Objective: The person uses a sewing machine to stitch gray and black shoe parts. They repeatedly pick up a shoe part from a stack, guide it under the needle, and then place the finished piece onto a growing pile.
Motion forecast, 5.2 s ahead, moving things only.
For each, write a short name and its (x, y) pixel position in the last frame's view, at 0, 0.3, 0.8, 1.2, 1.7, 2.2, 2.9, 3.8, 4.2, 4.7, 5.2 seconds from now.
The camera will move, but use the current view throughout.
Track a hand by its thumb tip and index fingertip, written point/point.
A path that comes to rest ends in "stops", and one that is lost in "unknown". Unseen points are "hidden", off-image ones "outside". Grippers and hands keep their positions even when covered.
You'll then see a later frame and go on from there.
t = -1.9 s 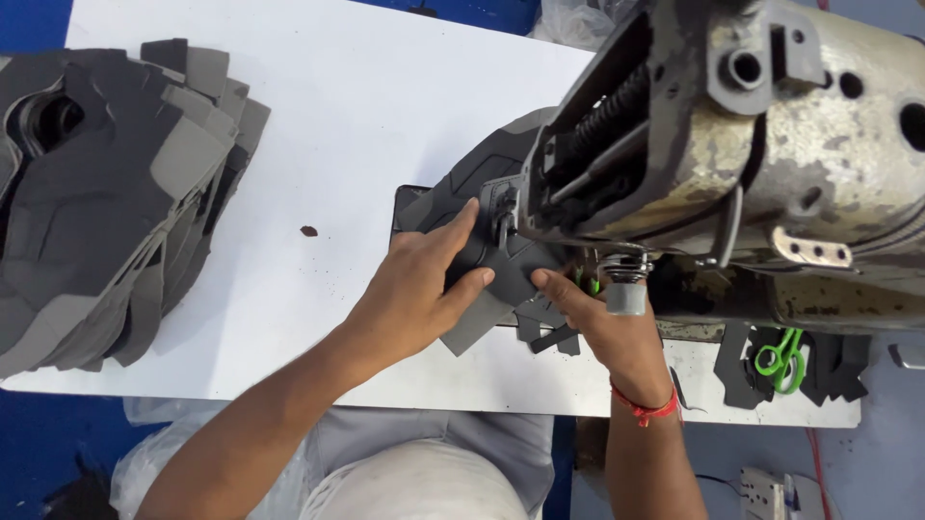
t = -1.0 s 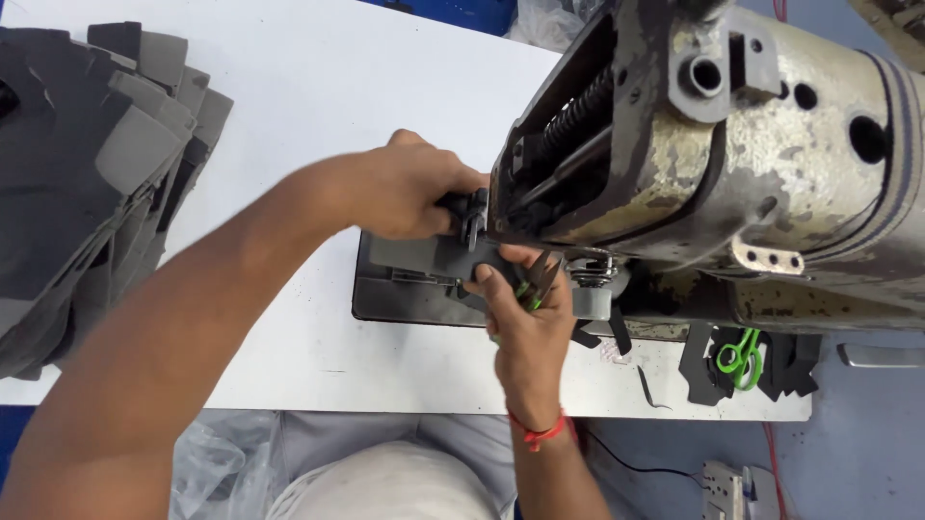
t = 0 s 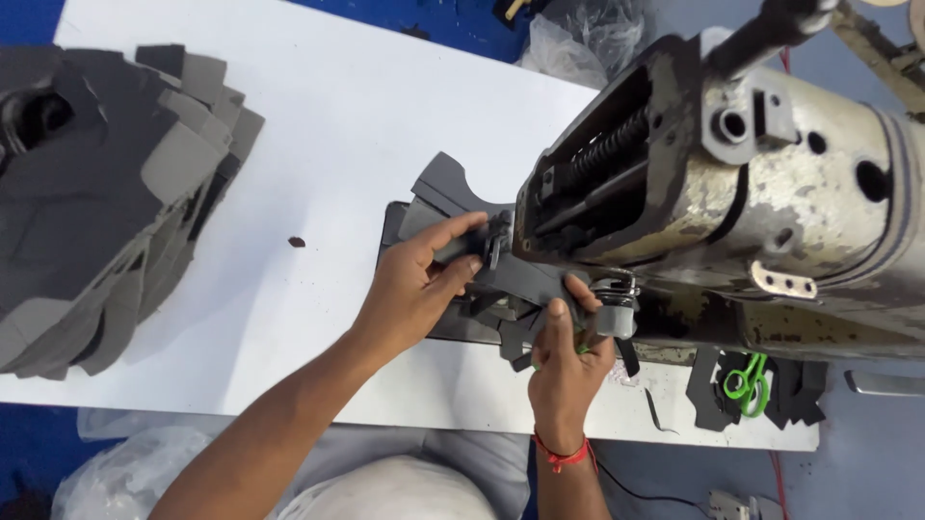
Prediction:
gray and black shoe upper: (484, 238) (483, 221) (468, 219) (451, 226) stops
gray and black shoe upper: (75, 185) (75, 185) (75, 185) (75, 185) (75, 185) (75, 185) (37, 206) (487, 365) (477, 373) (474, 375) (465, 377)
black Y-shaped overlay piece: hidden hidden hidden (535, 317) (523, 350) (427, 405) (444, 396) (569, 397) (632, 397) (464, 359) (457, 353)
green-handled scissors: (581, 337) (566, 326) (562, 337) (553, 321) (573, 371) (508, 393) (507, 411) (585, 441) (649, 488) (528, 422) (551, 419)
left hand: (479, 262)/(483, 217) (485, 253)/(491, 205) (476, 274)/(458, 215) (443, 319)/(432, 273) (493, 361)/(496, 339) (406, 382)/(406, 372) outside (405, 391)/(419, 371) (449, 387)/(452, 362) (459, 421)/(450, 355) (437, 381)/(438, 372)
right hand: (557, 301)/(564, 281) (571, 281)/(577, 281) (543, 325)/(545, 305) (555, 331)/(551, 295) (542, 356)/(537, 357) (468, 389)/(464, 378) (474, 410)/(466, 394) (575, 417)/(578, 403) (665, 456)/(666, 450) (490, 402)/(489, 384) (511, 392)/(506, 375)

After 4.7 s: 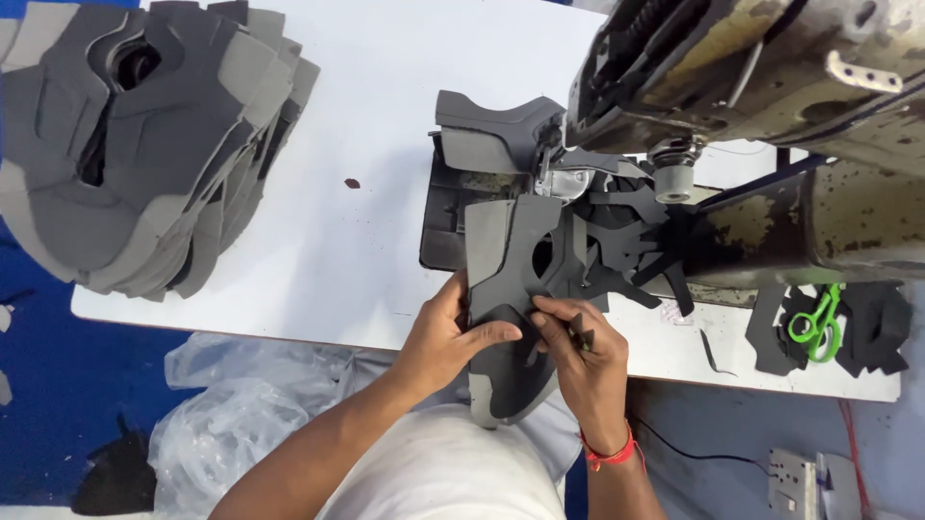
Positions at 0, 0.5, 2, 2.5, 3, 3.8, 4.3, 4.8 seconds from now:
gray and black shoe upper: (520, 311) (514, 313) (507, 312) (505, 312) (513, 315) (541, 328) (551, 334) (542, 322)
black Y-shaped overlay piece: (513, 279) (506, 274) (483, 273) (485, 272) (491, 281) (535, 306) (547, 313) (540, 288)
green-handled scissors: (581, 335) (603, 331) (650, 342) (606, 335) (580, 338) (602, 385) (605, 393) (606, 374)
left hand: (514, 332)/(499, 279) (489, 299)/(488, 295) (471, 289)/(471, 284) (473, 290)/(474, 285) (475, 301)/(477, 293) (520, 316)/(514, 290) (534, 322)/(527, 300) (529, 268)/(520, 268)
right hand: (541, 319)/(539, 303) (562, 308)/(555, 293) (638, 316)/(621, 300) (580, 312)/(565, 296) (534, 329)/(530, 305) (556, 362)/(564, 344) (559, 365)/(567, 348) (560, 354)/(567, 334)

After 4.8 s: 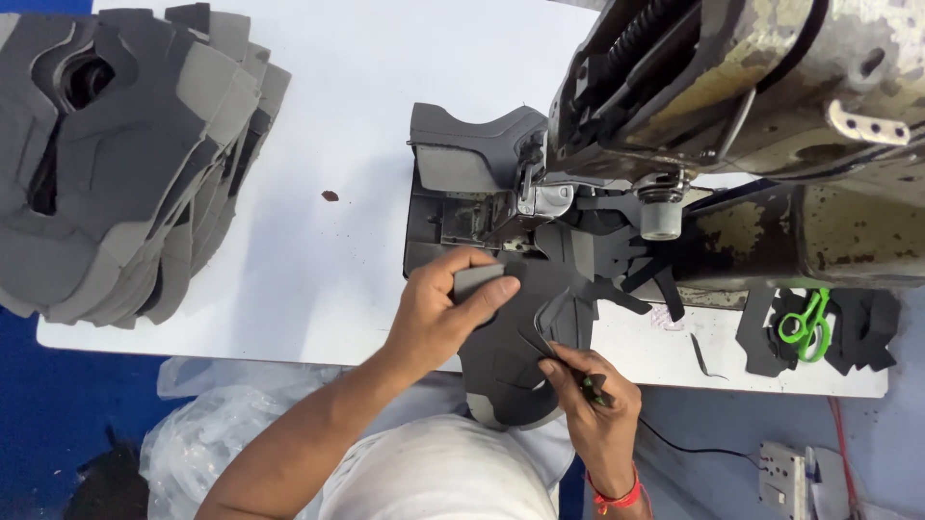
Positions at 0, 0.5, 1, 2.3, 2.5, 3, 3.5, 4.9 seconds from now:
gray and black shoe upper: (528, 332) (519, 310) (518, 303) (521, 306) (524, 295) (523, 278) (504, 255) (456, 235)
black Y-shaped overlay piece: (525, 300) (522, 263) (522, 257) (529, 247) (529, 234) (526, 219) (532, 200) (498, 149)
green-handled scissors: (593, 389) (605, 353) (605, 346) (611, 334) (615, 315) (615, 284) (603, 253) (578, 227)
left hand: (511, 284)/(503, 282) (514, 219)/(506, 226) (517, 211)/(512, 215) (521, 207)/(510, 210) (518, 230)/(497, 191) (503, 222)/(502, 193) (507, 180)/(512, 160) (510, 192)/(521, 130)
right hand: (546, 366)/(553, 346) (551, 337)/(560, 313) (551, 333)/(560, 309) (555, 320)/(563, 298) (557, 305)/(563, 282) (560, 277)/(569, 265) (552, 248)/(565, 231) (534, 202)/(550, 191)

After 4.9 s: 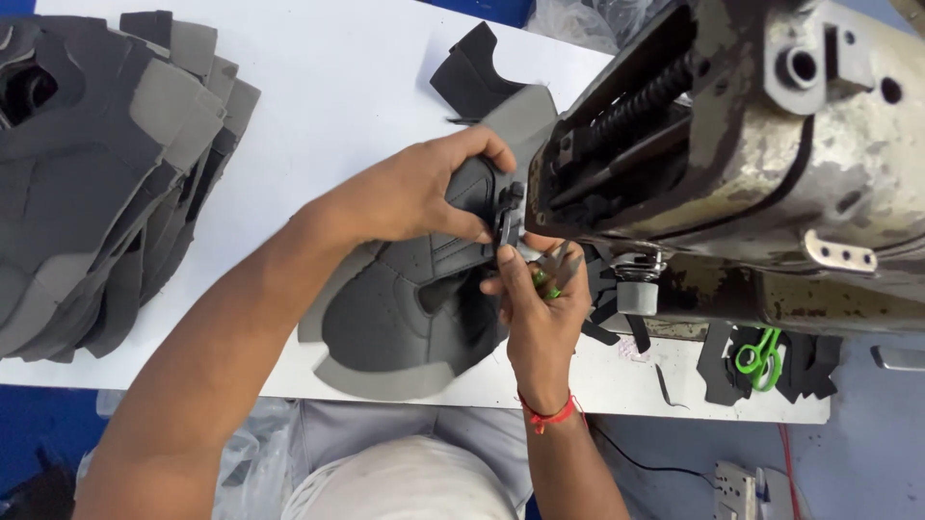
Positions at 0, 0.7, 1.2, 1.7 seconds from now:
gray and black shoe upper: (426, 282) (514, 294) (510, 283) (515, 284)
black Y-shaped overlay piece: (474, 195) (450, 189) (450, 183) (459, 182)
green-handled scissors: (552, 280) (618, 432) (616, 373) (602, 369)
left hand: (484, 243)/(499, 177) (485, 235)/(472, 193) (485, 240)/(469, 194) (493, 232)/(479, 182)
right hand: (508, 252)/(526, 239) (561, 375)/(596, 362) (559, 348)/(619, 301) (550, 346)/(614, 300)

